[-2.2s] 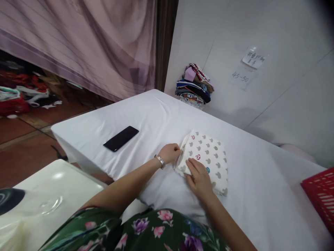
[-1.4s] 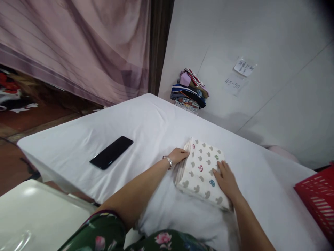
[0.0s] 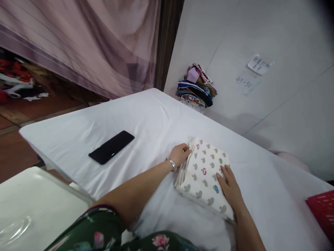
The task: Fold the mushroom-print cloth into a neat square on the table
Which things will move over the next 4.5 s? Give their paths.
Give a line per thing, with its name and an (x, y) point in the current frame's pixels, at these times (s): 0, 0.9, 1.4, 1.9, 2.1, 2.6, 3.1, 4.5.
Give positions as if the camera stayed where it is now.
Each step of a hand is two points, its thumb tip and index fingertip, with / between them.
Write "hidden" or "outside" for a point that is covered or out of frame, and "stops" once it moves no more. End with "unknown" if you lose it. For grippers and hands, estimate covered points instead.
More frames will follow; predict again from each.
left hand: (190, 151)/(189, 151) (187, 150)/(188, 155) (193, 152)/(191, 155) (191, 146)/(190, 152) (193, 145)/(191, 148) (194, 142)/(192, 144) (193, 144)/(189, 146) (185, 175)/(182, 178)

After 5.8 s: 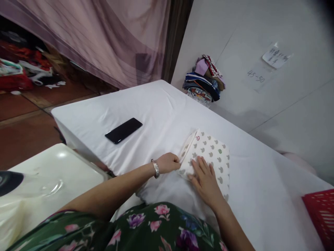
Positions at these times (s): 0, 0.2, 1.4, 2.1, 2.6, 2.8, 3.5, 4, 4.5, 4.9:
cream mushroom-print cloth: (206, 159) (206, 159) (202, 161) (216, 167) (226, 165) (227, 164) (228, 164) (228, 162) (228, 162) (226, 165)
left hand: (178, 166)/(177, 170) (179, 165)/(178, 168) (192, 143)/(186, 138) (201, 162)/(196, 157) (203, 150)/(200, 146) (207, 156)/(204, 153) (198, 149)/(200, 148) (208, 144)/(204, 149) (210, 150)/(204, 152) (206, 146)/(205, 148)
right hand: (190, 176)/(192, 161) (189, 178)/(189, 162) (214, 156)/(217, 147) (230, 153)/(235, 144) (223, 147)/(225, 142) (220, 153)/(222, 148) (219, 166)/(220, 159) (215, 168)/(216, 158) (212, 167)/(211, 160) (245, 167)/(251, 165)

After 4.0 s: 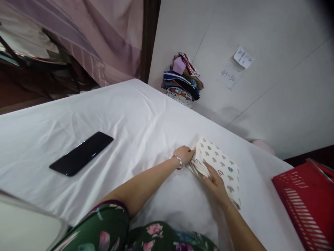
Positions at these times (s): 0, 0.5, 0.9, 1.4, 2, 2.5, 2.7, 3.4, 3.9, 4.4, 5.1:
cream mushroom-print cloth: (217, 167) (216, 166) (214, 169) (215, 169) (198, 179) (198, 178) stops
right hand: (205, 176)/(205, 164) (202, 175)/(200, 167) (231, 167)/(235, 163) (230, 168)/(238, 168) (208, 169)/(209, 156) (185, 160)/(185, 150) (187, 159)/(186, 151) (196, 160)/(197, 152) (196, 161)/(197, 152) (217, 156)/(214, 160) (216, 156)/(214, 161)

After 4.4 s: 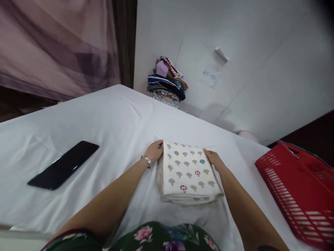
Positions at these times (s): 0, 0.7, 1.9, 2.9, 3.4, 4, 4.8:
left hand: (163, 149)/(167, 144) (162, 146)/(164, 144) (162, 145)/(162, 143) (156, 150)/(154, 153) (161, 164)/(159, 167) (161, 161)/(160, 164) (158, 160)/(159, 162)
right hand: (204, 150)/(203, 155) (203, 150)/(203, 155) (165, 176)/(162, 160) (166, 174)/(164, 159) stops

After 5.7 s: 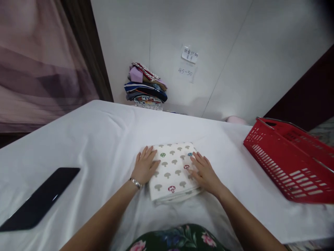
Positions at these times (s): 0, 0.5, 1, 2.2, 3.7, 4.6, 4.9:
cream mushroom-print cloth: (174, 169) (176, 170) (176, 169) (165, 147) (166, 148) (167, 150) (167, 150)
left hand: (159, 162)/(159, 152) (162, 169)/(162, 159) (154, 149)/(148, 146) (189, 168)/(190, 153) (186, 163)/(191, 156) (158, 163)/(163, 156) (147, 166)/(154, 158)
right hand: (190, 174)/(187, 160) (198, 163)/(197, 156) (198, 156)/(195, 157) (193, 153)/(191, 152) (193, 159)/(191, 150) stops

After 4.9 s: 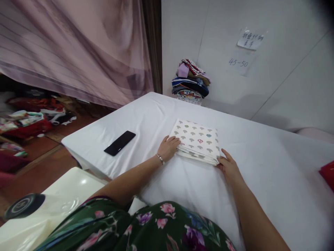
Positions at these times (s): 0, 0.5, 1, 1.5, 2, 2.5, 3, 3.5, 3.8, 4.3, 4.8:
left hand: (175, 146)/(182, 143) (174, 148)/(181, 144) (182, 149)/(185, 146) (186, 150)/(189, 148) (187, 151)/(188, 149) (184, 151)/(187, 147) (185, 152)/(187, 147) (186, 151)/(187, 148) (186, 150)/(186, 149) (189, 151)/(187, 150) (193, 161)/(196, 147)
right hand: (218, 158)/(221, 149) (216, 156)/(221, 150) (217, 157)/(220, 149) (214, 159)/(215, 148) (209, 160)/(205, 154) (208, 161)/(206, 154) (208, 161)/(205, 153) (210, 158)/(207, 155) (210, 158)/(207, 155) (209, 160)/(206, 156) (207, 155)/(203, 153)

